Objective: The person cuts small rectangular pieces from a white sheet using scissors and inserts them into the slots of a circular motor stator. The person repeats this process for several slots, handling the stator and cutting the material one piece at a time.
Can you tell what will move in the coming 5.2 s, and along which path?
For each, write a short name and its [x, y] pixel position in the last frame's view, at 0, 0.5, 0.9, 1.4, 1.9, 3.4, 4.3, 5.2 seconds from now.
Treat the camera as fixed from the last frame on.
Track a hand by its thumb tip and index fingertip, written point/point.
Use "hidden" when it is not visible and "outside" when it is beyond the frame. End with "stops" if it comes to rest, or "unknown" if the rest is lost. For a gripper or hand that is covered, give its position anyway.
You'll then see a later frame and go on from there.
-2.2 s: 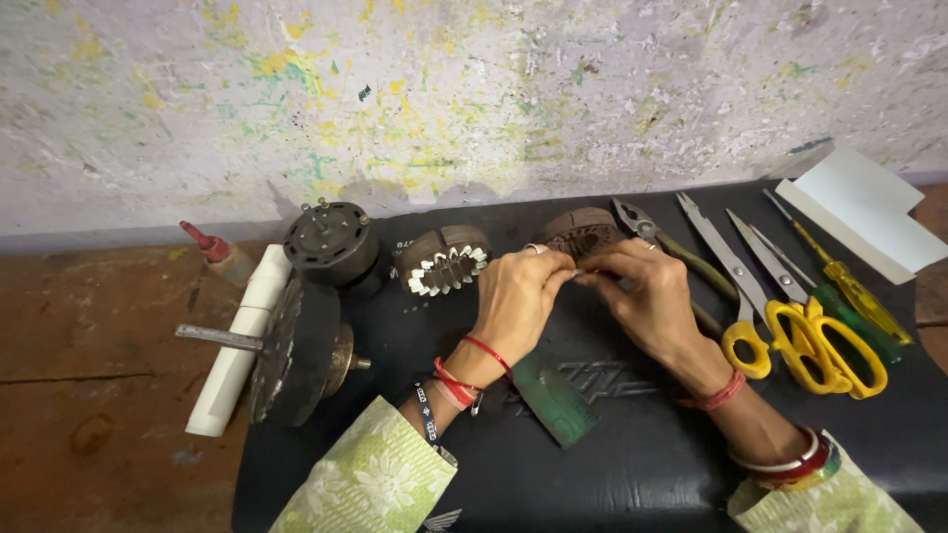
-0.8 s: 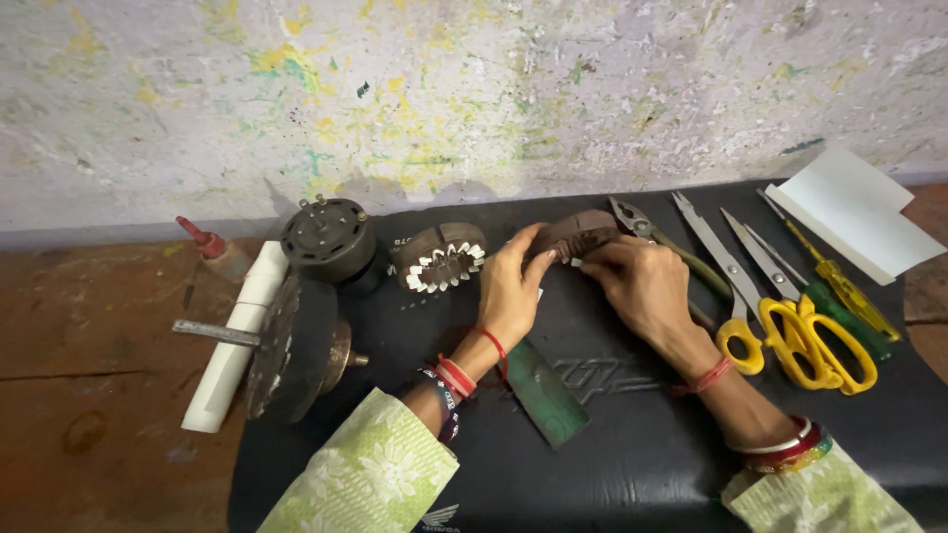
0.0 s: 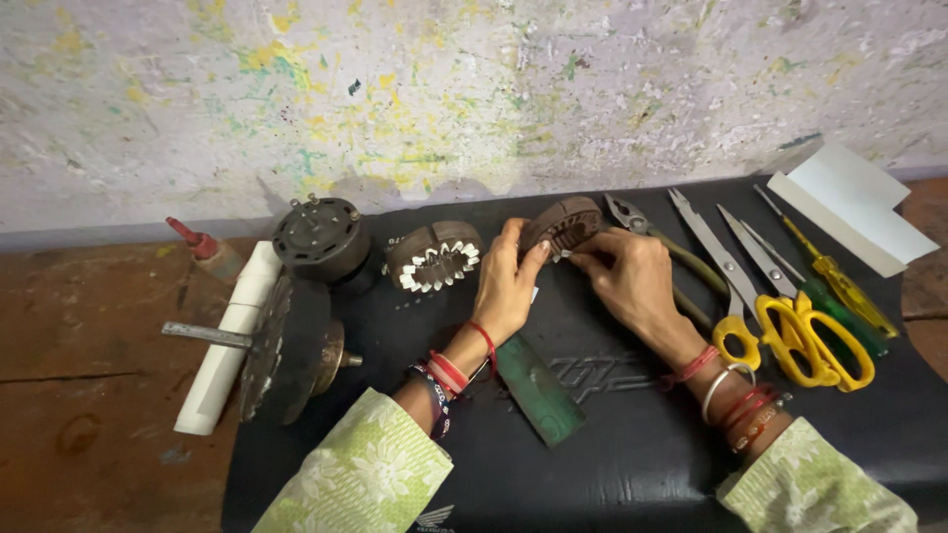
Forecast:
left hand: [543, 242]/[533, 226] [539, 241]/[526, 219] [540, 242]/[530, 220] [541, 244]/[533, 223] [545, 242]/[536, 223] [550, 244]/[541, 224] [557, 263]/[534, 217] [547, 254]/[533, 220]
right hand: [576, 259]/[580, 249] [570, 257]/[579, 252] [570, 256]/[581, 253] [569, 273]/[576, 252] [567, 266]/[582, 254] [574, 256]/[590, 246] [586, 240]/[596, 209] [593, 245]/[609, 239]

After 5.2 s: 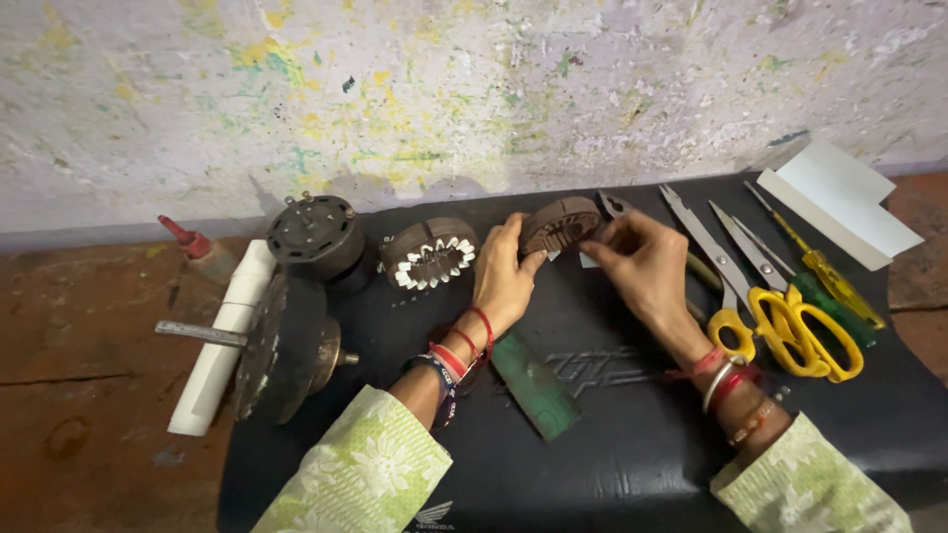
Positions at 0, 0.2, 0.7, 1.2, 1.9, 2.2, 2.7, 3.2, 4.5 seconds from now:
small white paper rectangle: [552, 255] hidden hidden hidden hidden hidden [567, 257] [576, 243] [581, 261]
left hand: [542, 251]/[528, 217] [542, 255]/[528, 219] [544, 248]/[529, 221] [544, 250]/[525, 228] [549, 251]/[533, 230] [551, 250]/[533, 223] [549, 253]/[530, 206] [563, 248]/[551, 256] [569, 267]/[574, 263]
right hand: [588, 242]/[604, 237] [564, 267]/[572, 255] [556, 262]/[569, 252] [556, 260]/[568, 251] [560, 261]/[570, 255] [564, 262]/[573, 257] [583, 271]/[593, 261] [595, 264]/[594, 253] [711, 335]/[757, 338]

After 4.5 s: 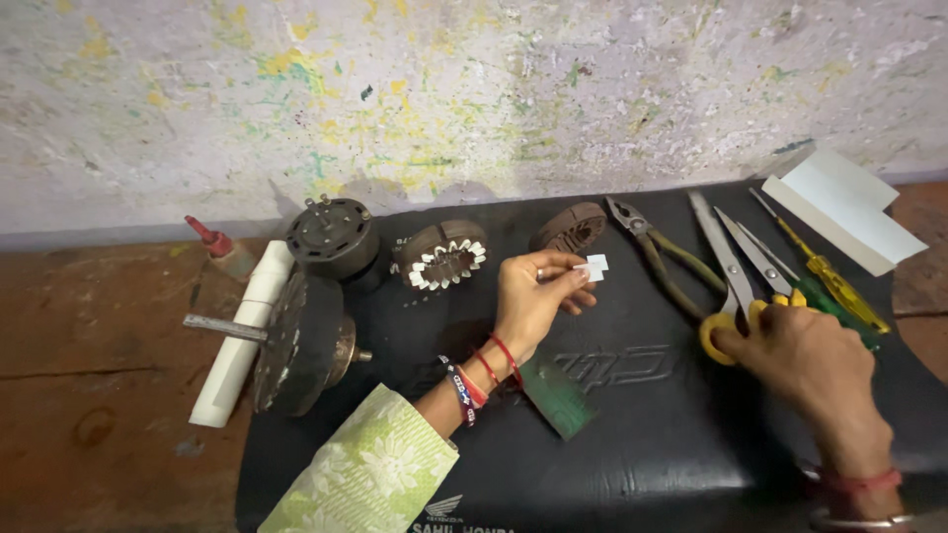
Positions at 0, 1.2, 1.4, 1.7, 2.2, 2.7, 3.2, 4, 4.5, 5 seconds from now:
small white paper rectangle: [594, 265] [569, 228] [576, 234] [581, 238] stops
long-bladed scissors with yellow handles: [739, 286] [615, 292] [614, 292] [617, 294] [618, 296] [621, 298] stops
left hand: [582, 271]/[587, 267] [553, 233]/[562, 223] [563, 236]/[570, 228] [569, 240]/[576, 234] [571, 242]/[578, 236] [571, 243]/[580, 236] [572, 241]/[578, 235] [572, 245]/[578, 240] stops
right hand: [725, 340]/[771, 344] [603, 377]/[644, 343] [602, 380]/[640, 341] [606, 384]/[638, 342] [606, 390]/[640, 358] [611, 389]/[647, 367] [602, 393]/[643, 364] [605, 397]/[645, 370] [612, 395]/[650, 376] [608, 390]/[654, 380]

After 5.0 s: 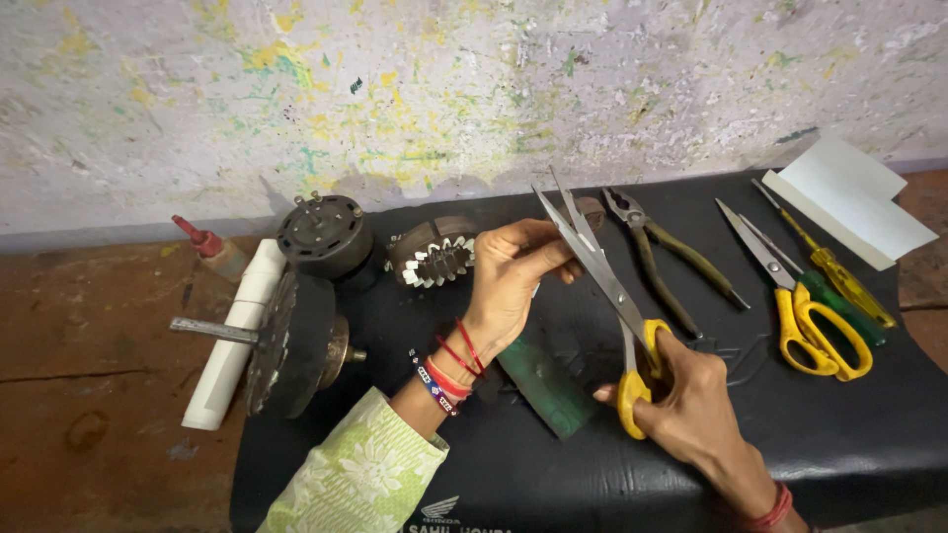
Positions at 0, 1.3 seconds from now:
small white paper rectangle: [579, 237] [596, 262]
long-bladed scissors with yellow handles: [621, 302] [708, 258]
left hand: [566, 244]/[575, 239] [582, 261]/[591, 239]
right hand: [605, 389]/[651, 379] [707, 338]/[732, 321]

